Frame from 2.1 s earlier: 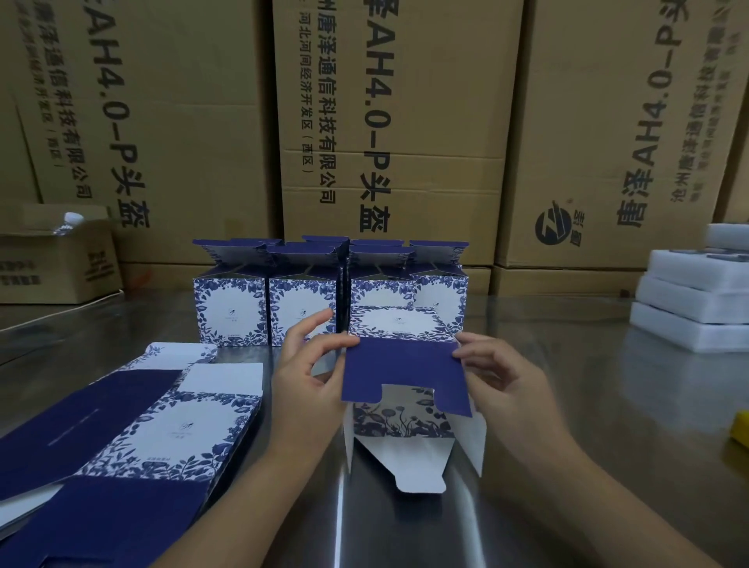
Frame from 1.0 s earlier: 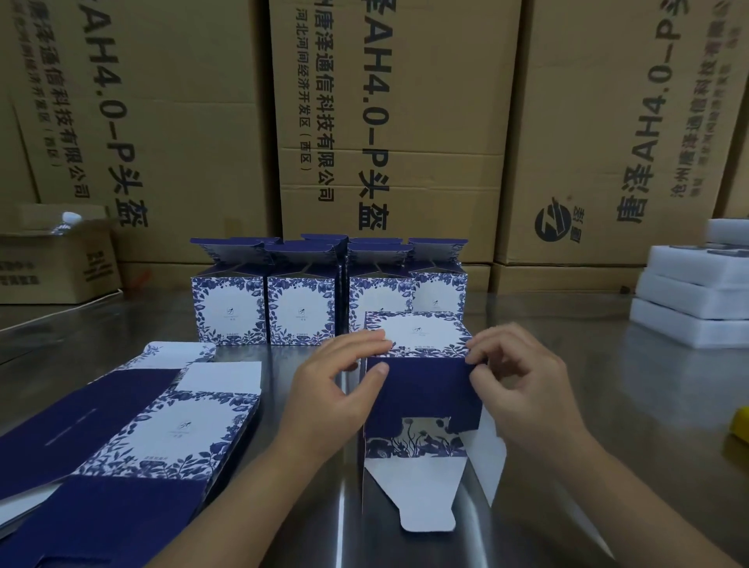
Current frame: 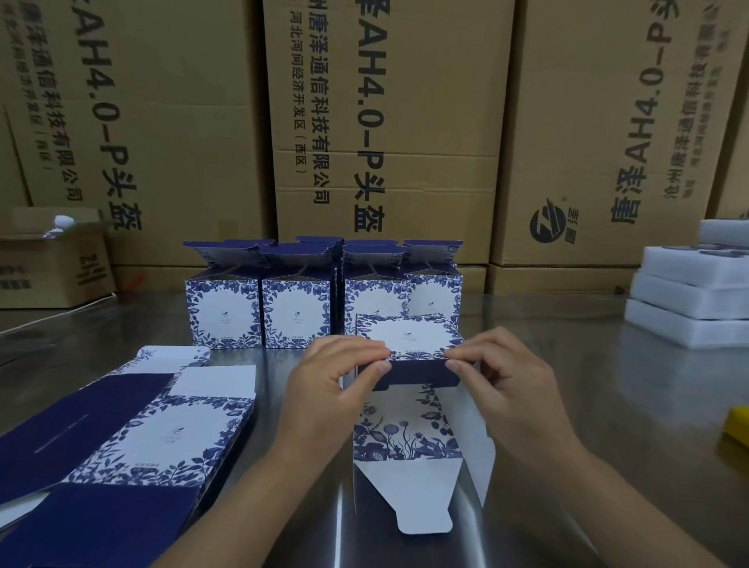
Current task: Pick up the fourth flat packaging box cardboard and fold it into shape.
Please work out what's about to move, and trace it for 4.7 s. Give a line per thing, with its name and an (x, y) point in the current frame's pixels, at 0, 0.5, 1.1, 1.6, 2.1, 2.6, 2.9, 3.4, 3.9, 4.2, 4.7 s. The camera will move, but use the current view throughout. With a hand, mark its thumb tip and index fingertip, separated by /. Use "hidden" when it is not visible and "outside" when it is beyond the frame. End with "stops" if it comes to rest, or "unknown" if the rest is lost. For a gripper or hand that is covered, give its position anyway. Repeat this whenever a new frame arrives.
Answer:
blue and white floral packaging box: (407, 396) (411, 402) (416, 409) (409, 404) (408, 395) (405, 392) (405, 392) (405, 394) (406, 402) stops
left hand: (384, 363)/(394, 348) (403, 366)/(411, 354) (415, 369)/(421, 364) (401, 364)/(406, 359) (370, 360)/(373, 343) (357, 354)/(363, 347) (367, 357)/(372, 349) (371, 357)/(376, 352) (390, 362)/(393, 353) (400, 361)/(405, 347) (400, 363)/(407, 355)
right hand: (450, 361)/(444, 357) (442, 368)/(436, 361) (418, 368)/(412, 360) (438, 362)/(434, 357) (449, 359)/(447, 357) (456, 353)/(452, 346) (463, 352)/(461, 353) (456, 355)/(453, 348) (440, 364)/(439, 353) (427, 371)/(428, 352) (427, 369)/(424, 360)

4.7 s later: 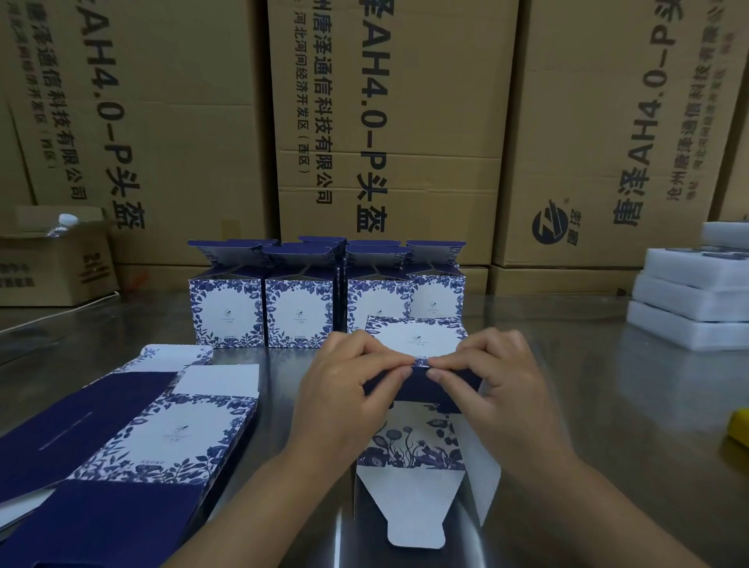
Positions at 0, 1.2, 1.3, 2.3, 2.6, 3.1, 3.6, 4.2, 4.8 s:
blue and white floral packaging box: (414, 403) (410, 383) (410, 384) (425, 385) (425, 385) (422, 398) stops
left hand: (405, 363)/(411, 355) (333, 360)/(364, 331) (337, 359)/(368, 330) (369, 379)/(384, 332) (368, 382)/(383, 333) (388, 373)/(382, 351) (399, 373)/(408, 353) (407, 375)/(418, 356) (407, 374)/(418, 357)
right hand: (431, 369)/(428, 360) (447, 383)/(463, 375) (439, 393)/(452, 353) (461, 364)/(451, 340) (451, 369)/(452, 344) (446, 381)/(449, 350) (431, 379)/(428, 355) (424, 381)/(419, 357) (423, 382)/(418, 358)

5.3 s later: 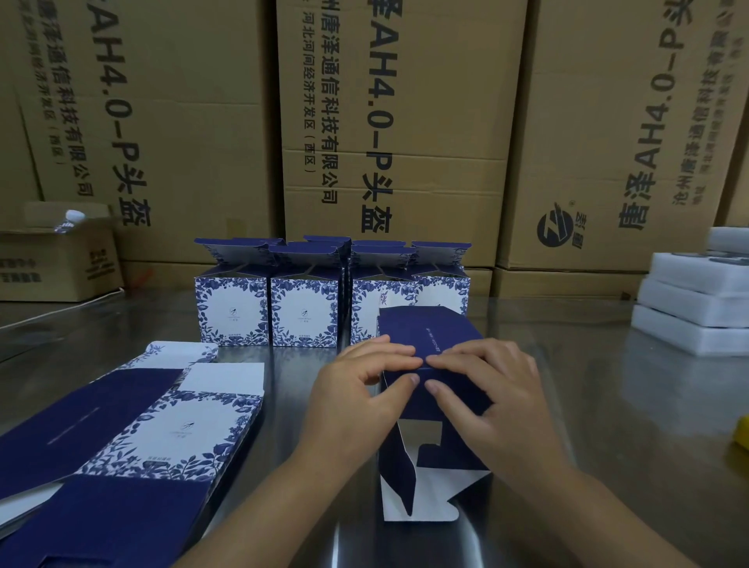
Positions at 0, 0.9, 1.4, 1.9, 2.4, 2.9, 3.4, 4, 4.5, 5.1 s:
blue and white floral packaging box: (432, 402) (434, 401) (434, 400) (434, 400) (432, 402) (428, 397) (427, 396) (424, 393) stops
left hand: (412, 373)/(427, 357) (412, 376)/(423, 356) (411, 375)/(422, 358) (412, 376)/(422, 359) (406, 370)/(415, 352) (397, 366)/(407, 351) (397, 366)/(407, 351) (388, 360)/(404, 347) (384, 360)/(403, 345) (376, 360)/(395, 345)
right hand: (431, 378)/(425, 356) (434, 373)/(429, 364) (437, 371)/(432, 364) (436, 368)/(434, 363) (445, 369)/(444, 355) (451, 362)/(451, 357) (449, 366)/(452, 355) (470, 362)/(471, 356) (473, 362)/(467, 351) (476, 359)/(472, 354)

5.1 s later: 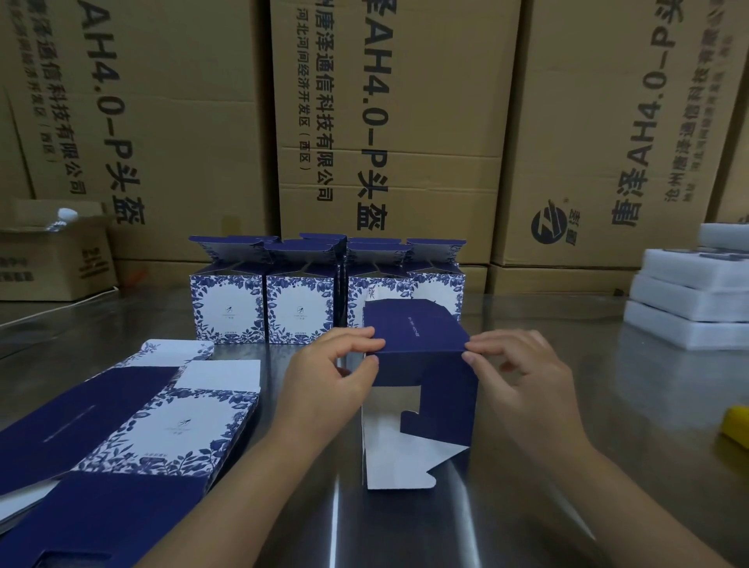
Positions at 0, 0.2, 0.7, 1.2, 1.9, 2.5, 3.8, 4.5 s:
blue and white floral packaging box: (418, 383) (418, 383) (415, 385) (415, 386) (416, 384) (413, 383) (423, 370) (393, 371)
left hand: (371, 355)/(390, 340) (369, 354)/(390, 342) (365, 354)/(380, 336) (381, 359)/(383, 331) (379, 359)/(384, 341) (379, 355)/(382, 340) (368, 352)/(379, 338) (351, 340)/(378, 332)
right hand: (470, 354)/(466, 349) (469, 355)/(465, 350) (466, 358)/(459, 353) (442, 363)/(444, 347) (445, 362)/(442, 347) (457, 358)/(460, 353) (490, 351)/(458, 412) (460, 390)/(455, 413)

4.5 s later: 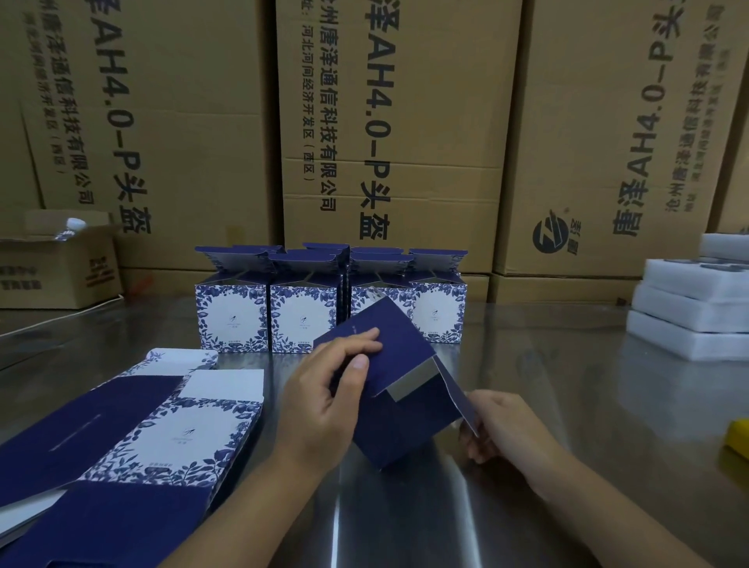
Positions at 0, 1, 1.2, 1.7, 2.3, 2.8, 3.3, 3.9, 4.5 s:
blue and white floral packaging box: (396, 382) (391, 377) (394, 375) (398, 377) (370, 383) (398, 389) (414, 401) stops
left hand: (355, 351)/(381, 344) (355, 360)/(366, 336) (361, 362)/(369, 334) (379, 372)/(371, 334) (376, 385)/(377, 351) (411, 397)/(412, 357) (402, 385)/(393, 345) (389, 371)/(394, 351) (383, 366)/(391, 348)
right hand: (462, 401)/(457, 424) (441, 407)/(444, 369) (436, 404)/(446, 368) (461, 380)/(453, 381) (412, 469)/(421, 439) (448, 376)/(439, 346) (458, 384)/(440, 355) stops

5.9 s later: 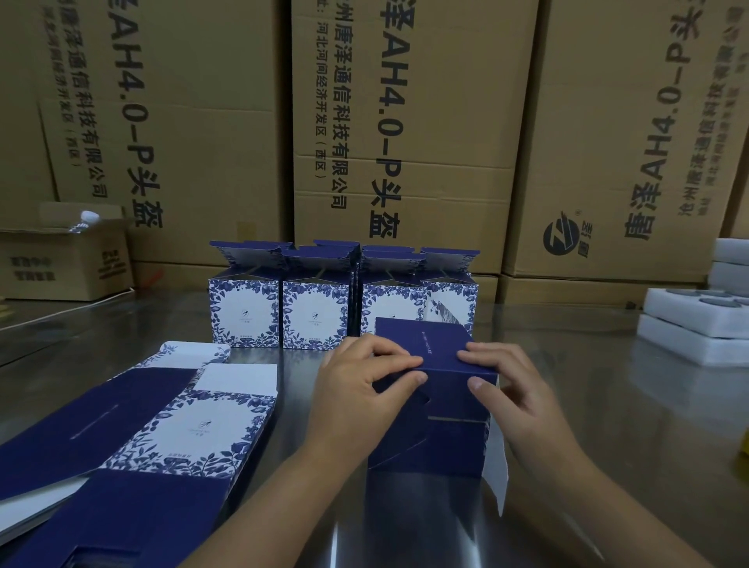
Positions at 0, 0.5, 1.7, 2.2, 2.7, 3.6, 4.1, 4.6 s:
blue and white floral packaging box: (429, 397) (425, 400) (419, 399) (421, 402) (415, 401) (419, 392) stops
left hand: (427, 370)/(424, 354) (442, 383)/(443, 356) (439, 378)/(442, 365) (430, 377)/(430, 357) (425, 375)/(426, 357) (394, 366)/(397, 348) stops
right hand: (465, 375)/(455, 359) (453, 386)/(452, 369) (450, 389)/(453, 374) (460, 380)/(452, 365) (461, 379)/(472, 379) (471, 369)/(475, 370) (475, 370)/(477, 369) (480, 371)/(473, 369)

